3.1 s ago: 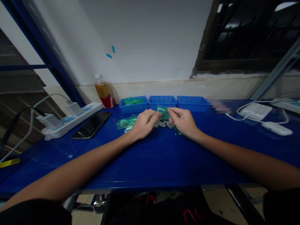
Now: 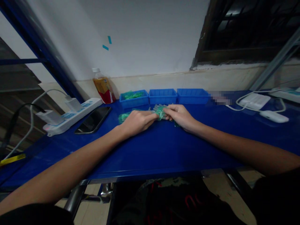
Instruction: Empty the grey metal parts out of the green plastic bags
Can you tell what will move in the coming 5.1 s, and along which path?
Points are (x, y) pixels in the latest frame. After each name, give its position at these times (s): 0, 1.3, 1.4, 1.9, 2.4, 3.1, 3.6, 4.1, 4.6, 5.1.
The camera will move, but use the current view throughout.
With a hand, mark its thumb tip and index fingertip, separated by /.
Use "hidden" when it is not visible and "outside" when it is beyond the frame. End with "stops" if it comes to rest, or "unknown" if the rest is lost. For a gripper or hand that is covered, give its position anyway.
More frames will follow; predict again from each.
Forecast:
green plastic bag: (160, 112) (160, 109) (160, 111) (157, 110) (162, 109) (158, 118) (161, 111) (158, 113) (155, 113) (158, 114)
left hand: (155, 121)/(157, 120) (149, 120)/(157, 118) (151, 115)/(154, 117) (151, 113)/(152, 113) (156, 121)/(159, 120) (155, 111)/(151, 118) (158, 121)/(161, 118) (156, 115)/(153, 120) (151, 104)/(154, 117) (157, 121)/(159, 117)
right hand: (162, 109)/(163, 115) (163, 110)/(158, 109) (162, 113)/(156, 109) (160, 115)/(160, 118) (161, 115)/(160, 117) (166, 119)/(156, 114) (162, 109)/(165, 119) (159, 117)/(159, 122) (162, 117)/(153, 113) (163, 105)/(165, 117)

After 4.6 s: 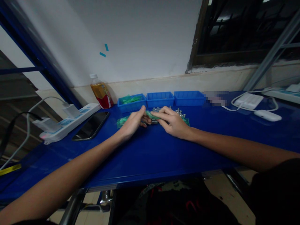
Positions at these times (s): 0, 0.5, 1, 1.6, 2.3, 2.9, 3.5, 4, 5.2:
green plastic bag: (152, 116) (155, 117) (151, 115) (155, 114) (156, 114) (152, 113) (132, 98) (125, 99) (124, 99)
left hand: (148, 108)/(152, 119) (154, 123)/(156, 120) (148, 108)/(152, 118) (159, 128)/(160, 126) (152, 120)/(154, 116) (147, 108)/(151, 119) (129, 101)/(129, 104) (120, 99)/(119, 100) (142, 115)/(139, 116)
right hand: (159, 120)/(150, 116) (160, 107)/(162, 119) (157, 121)/(154, 121) (158, 113)/(159, 122) (159, 109)/(157, 118) (159, 116)/(153, 114) (158, 122)/(156, 120) (159, 124)/(158, 126) (156, 127)/(154, 128)

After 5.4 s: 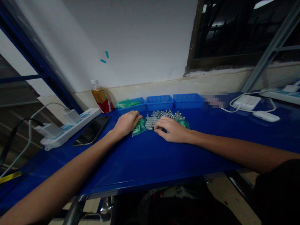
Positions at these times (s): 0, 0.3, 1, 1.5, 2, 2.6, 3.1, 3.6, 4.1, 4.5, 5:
green plastic bag: (139, 129) (140, 130) (141, 135) (159, 123) (159, 117) (152, 124) (160, 117) (157, 122) (161, 124) (156, 121) (159, 121)
left hand: (142, 118)/(139, 119) (144, 120)/(138, 121) (143, 130)/(140, 122) (148, 118)/(146, 120) (148, 129)/(155, 129) (154, 124)/(151, 127) (157, 129)/(158, 124) (151, 119)/(151, 120) (151, 126)/(161, 126) (145, 111)/(153, 125) (151, 122)/(154, 120)
right hand: (156, 131)/(156, 133) (154, 141)/(154, 142) (150, 141)/(156, 140) (154, 122)/(160, 123) (161, 117)/(170, 120) (153, 137)/(156, 134) (160, 117)/(161, 121) (156, 127)/(156, 122) (157, 117)/(162, 121) (161, 121)/(160, 121) (159, 111)/(160, 124)

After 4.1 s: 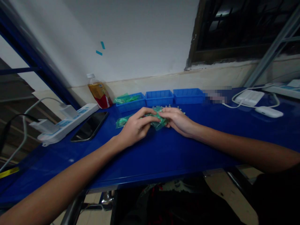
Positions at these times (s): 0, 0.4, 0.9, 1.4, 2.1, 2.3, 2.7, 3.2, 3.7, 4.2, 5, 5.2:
green plastic bag: (158, 119) (155, 115) (157, 114) (150, 116) (157, 117) (153, 117) (154, 119) (156, 117) (152, 114) (150, 117) (154, 119) (155, 121)
left hand: (149, 122)/(160, 122) (144, 106)/(152, 121) (150, 118)/(153, 115) (145, 108)/(150, 123) (156, 132)/(157, 126) (158, 128)/(157, 128) (150, 114)/(149, 127) (154, 126)/(157, 124) (147, 109)/(152, 124) (146, 106)/(153, 117) (156, 126)/(157, 114) (156, 128)/(157, 112)
right hand: (156, 112)/(161, 117) (161, 117)/(159, 116) (158, 107)/(159, 119) (158, 120)/(157, 120) (157, 115)/(160, 120) (158, 118)/(157, 121) (157, 124)/(151, 122) (157, 115)/(163, 124) (158, 118)/(157, 122) (160, 119)/(151, 117) (155, 116)/(158, 125) (155, 117)/(160, 124)

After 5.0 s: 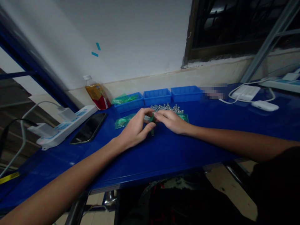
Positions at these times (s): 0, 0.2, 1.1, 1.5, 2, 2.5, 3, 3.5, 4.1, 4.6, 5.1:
green plastic bag: (152, 117) (153, 119) (147, 113) (156, 122) (148, 114) (153, 110) (154, 112) (148, 118) (154, 116) (147, 114) (118, 97)
left hand: (155, 124)/(154, 113) (155, 126)/(154, 110) (147, 109)/(147, 120) (153, 127)/(158, 120) (141, 104)/(153, 123) (148, 117)/(149, 116) (153, 119)/(152, 120) (142, 115)/(145, 125) (151, 121)/(154, 121) (143, 107)/(149, 121) (114, 98)/(111, 94)
right hand: (153, 115)/(156, 123) (153, 115)/(158, 123) (157, 120)/(149, 119) (154, 110)/(159, 120) (156, 118)/(148, 113) (156, 108)/(156, 119) (158, 115)/(163, 120) (157, 124)/(154, 124) (154, 111)/(158, 123) (159, 118)/(148, 116) (160, 124)/(148, 123)

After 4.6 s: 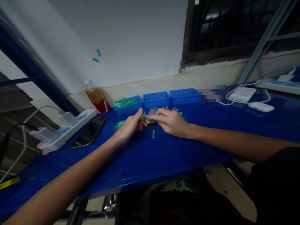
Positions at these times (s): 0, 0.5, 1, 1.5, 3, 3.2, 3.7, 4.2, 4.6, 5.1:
green plastic bag: (146, 117) (118, 101) (121, 103) stops
grey metal cylinder: (154, 134) (154, 134) (154, 135) hidden (155, 125) (154, 125) hidden hidden hidden hidden
left hand: (142, 110)/(148, 124) (114, 101)/(111, 97) (126, 107)/(127, 107) (121, 106)/(122, 105) (154, 127)/(153, 127) (154, 129)/(153, 128) (152, 127)/(153, 125) (150, 123)/(147, 126) (151, 124)/(152, 126) (153, 127)/(150, 126)
right hand: (158, 120)/(147, 118) (159, 126)/(148, 125) (156, 133)/(148, 133) (153, 134)/(147, 132) (158, 126)/(158, 126) (156, 126)/(157, 126) (153, 125)/(155, 126) (152, 127)/(157, 129) (155, 127)/(157, 124) (155, 122)/(156, 124)

